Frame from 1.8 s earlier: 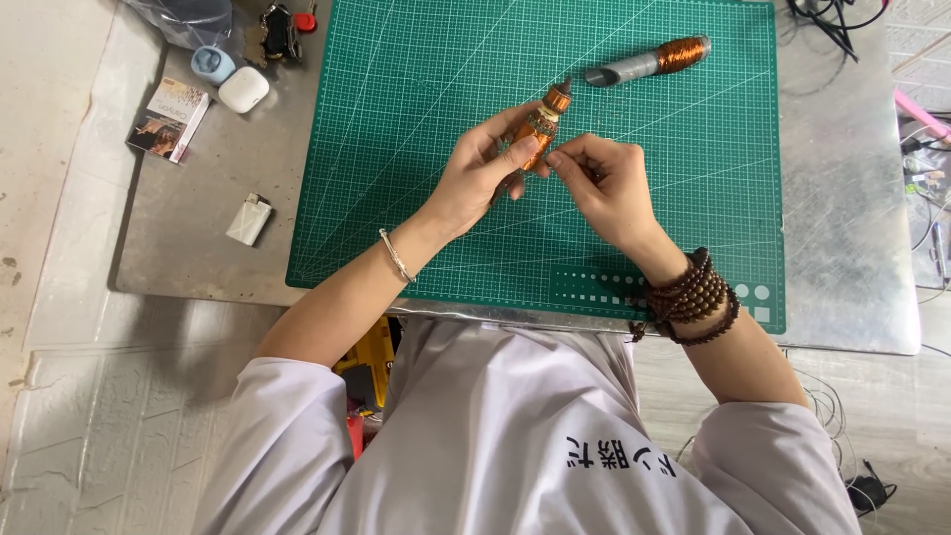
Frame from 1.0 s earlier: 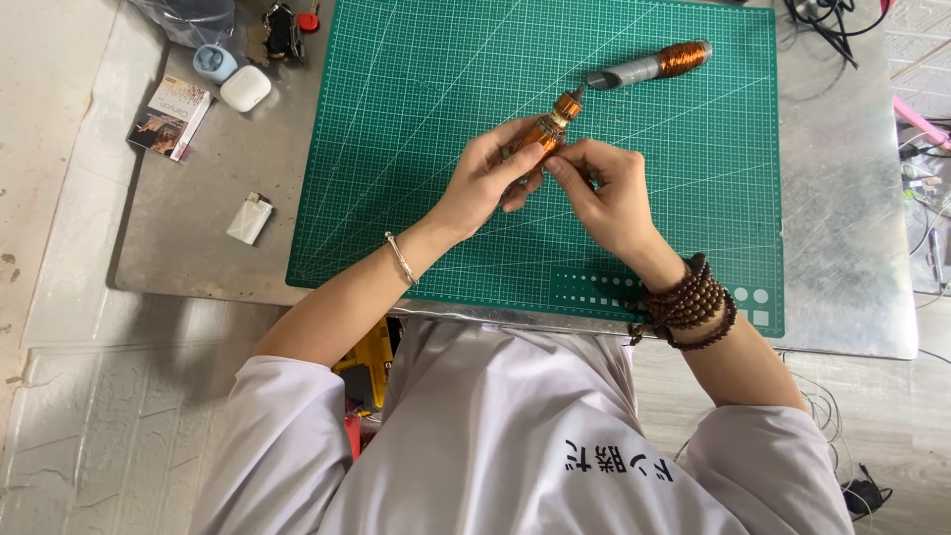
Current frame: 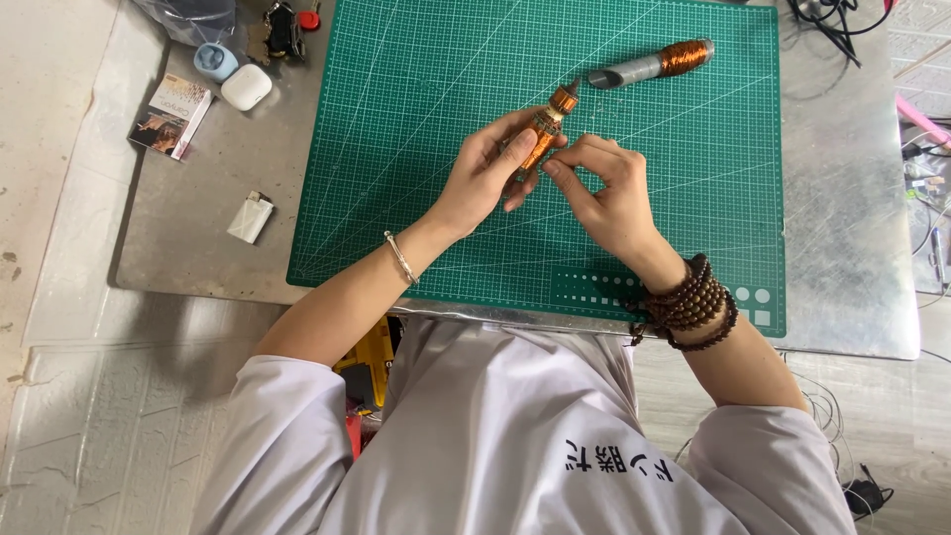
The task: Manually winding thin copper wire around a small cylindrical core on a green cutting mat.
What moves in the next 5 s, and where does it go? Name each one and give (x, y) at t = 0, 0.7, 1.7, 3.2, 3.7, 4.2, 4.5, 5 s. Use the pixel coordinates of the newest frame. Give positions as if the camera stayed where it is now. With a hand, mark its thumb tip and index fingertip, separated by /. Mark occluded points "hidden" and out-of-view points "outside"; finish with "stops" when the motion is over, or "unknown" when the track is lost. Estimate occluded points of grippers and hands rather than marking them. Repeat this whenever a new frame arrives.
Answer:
copper-wound motor armature: (539, 137) (541, 142) (544, 134) (530, 123) (509, 109) (488, 92) (486, 92) (497, 98)
left hand: (536, 135)/(553, 107) (533, 150)/(557, 114) (539, 155)/(550, 117) (531, 141)/(539, 100) (513, 120)/(521, 75) (490, 102)/(499, 57) (488, 101)/(497, 56) (495, 108)/(507, 65)
right hand: (550, 159)/(546, 173) (550, 160)/(546, 173) (550, 156)/(543, 172) (551, 158)/(547, 171) (561, 154)/(560, 135) (574, 145)/(573, 138) (571, 153)/(567, 137) (564, 155)/(562, 139)

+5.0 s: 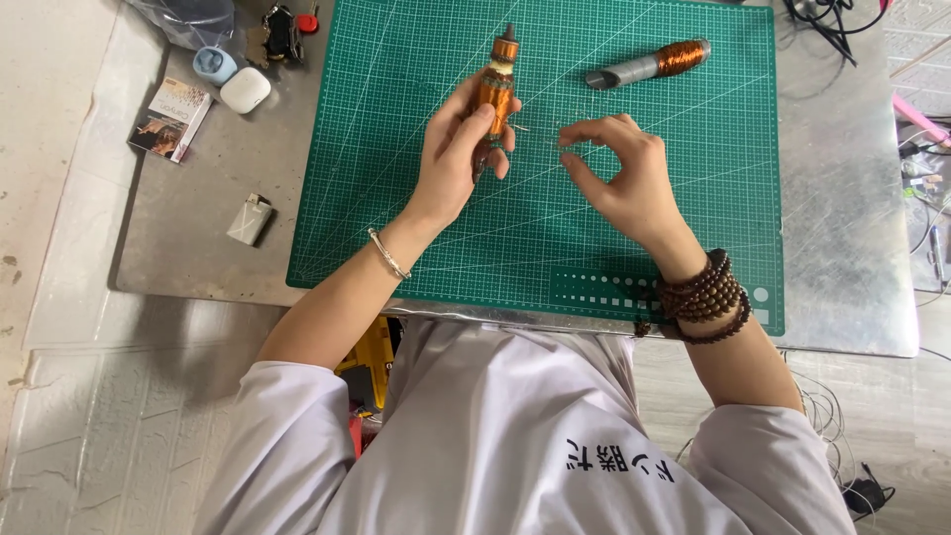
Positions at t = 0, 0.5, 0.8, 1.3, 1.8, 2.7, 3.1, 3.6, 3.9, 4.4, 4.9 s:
copper-wound motor armature: (495, 100) (531, 136) (533, 138) (534, 140) (539, 144) (537, 146) (537, 145) (538, 144) (537, 141) (530, 134) (532, 135)
left hand: (493, 109)/(505, 66) (535, 151)/(541, 103) (534, 154)/(541, 108) (539, 156)/(544, 112) (544, 161)/(551, 117) (541, 165)/(549, 124) (541, 165)/(548, 121) (542, 166)/(549, 123) (540, 163)/(549, 118) (534, 151)/(542, 105) (531, 154)/(537, 107)
right hand: (563, 155)/(560, 140) (544, 170)/(541, 167) (541, 168)/(541, 161) (560, 161)/(558, 161) (580, 163)/(575, 171) (589, 154)/(586, 160) (592, 154)/(588, 157) (592, 151)/(589, 154) (598, 147)/(596, 152) (560, 154)/(556, 124) (544, 161)/(549, 146)

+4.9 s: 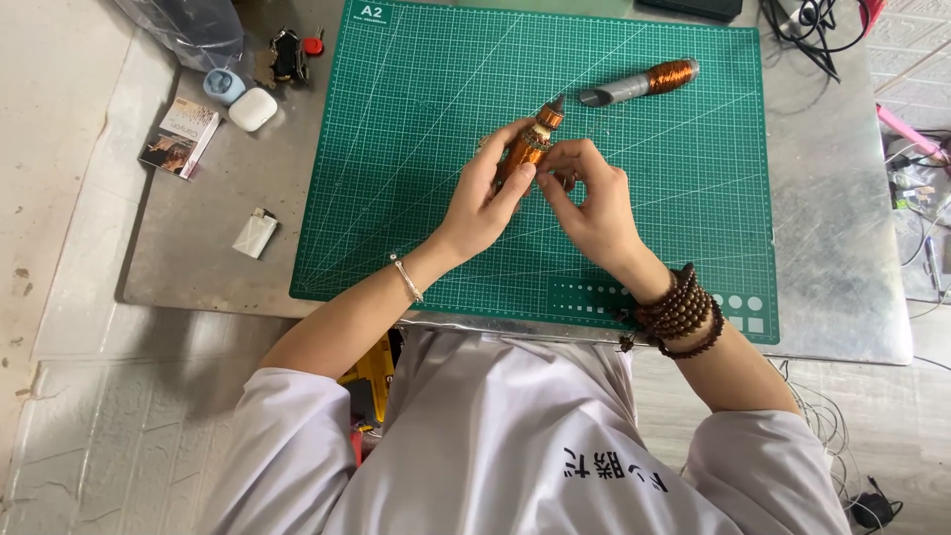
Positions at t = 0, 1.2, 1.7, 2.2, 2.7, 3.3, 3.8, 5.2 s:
right hand: (540, 175)/(544, 161) (546, 171)/(538, 182) (545, 174)/(538, 188) (539, 173)/(534, 187) (542, 170)/(536, 174) (540, 173)/(537, 179) (546, 169)/(541, 177) (536, 175)/(537, 188)

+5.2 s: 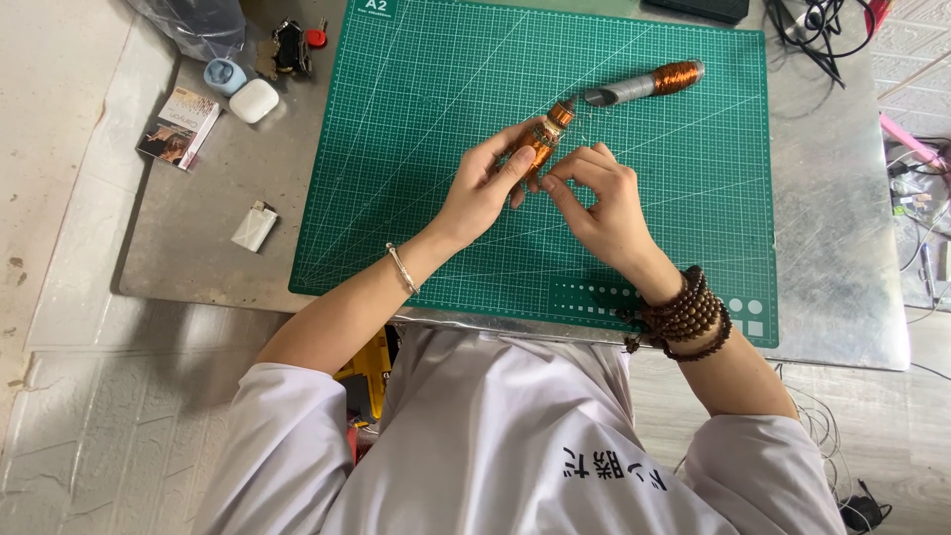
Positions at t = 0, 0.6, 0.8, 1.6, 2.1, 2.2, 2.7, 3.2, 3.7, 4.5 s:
copper-wound motor armature: (536, 149) (539, 153) (538, 153) (544, 153) (541, 153) (540, 151) (525, 140) stops
left hand: (532, 153)/(545, 121) (528, 151)/(551, 125) (524, 151)/(550, 126) (540, 163)/(552, 122) (544, 168)/(551, 124) (542, 165)/(551, 121) (526, 150)/(539, 111) (519, 142)/(529, 103) stops
right hand: (542, 174)/(542, 187) (547, 169)/(549, 188) (545, 169)/(548, 188) (539, 173)/(544, 191) (543, 172)/(543, 186) (547, 174)/(542, 180) (550, 179)/(558, 147) (563, 165)/(565, 154) (567, 166)/(562, 162) (570, 159)/(563, 165)

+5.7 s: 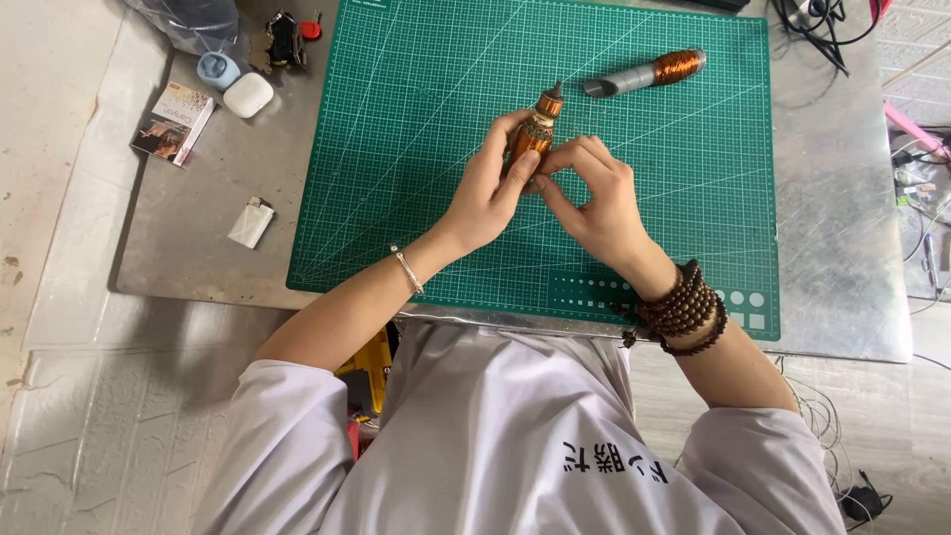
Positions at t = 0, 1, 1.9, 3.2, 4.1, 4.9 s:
right hand: (535, 175)/(538, 172) (565, 175)/(556, 181) (547, 176)/(543, 171) (549, 171)/(547, 173) (547, 173)/(544, 175) (544, 178)/(543, 178)

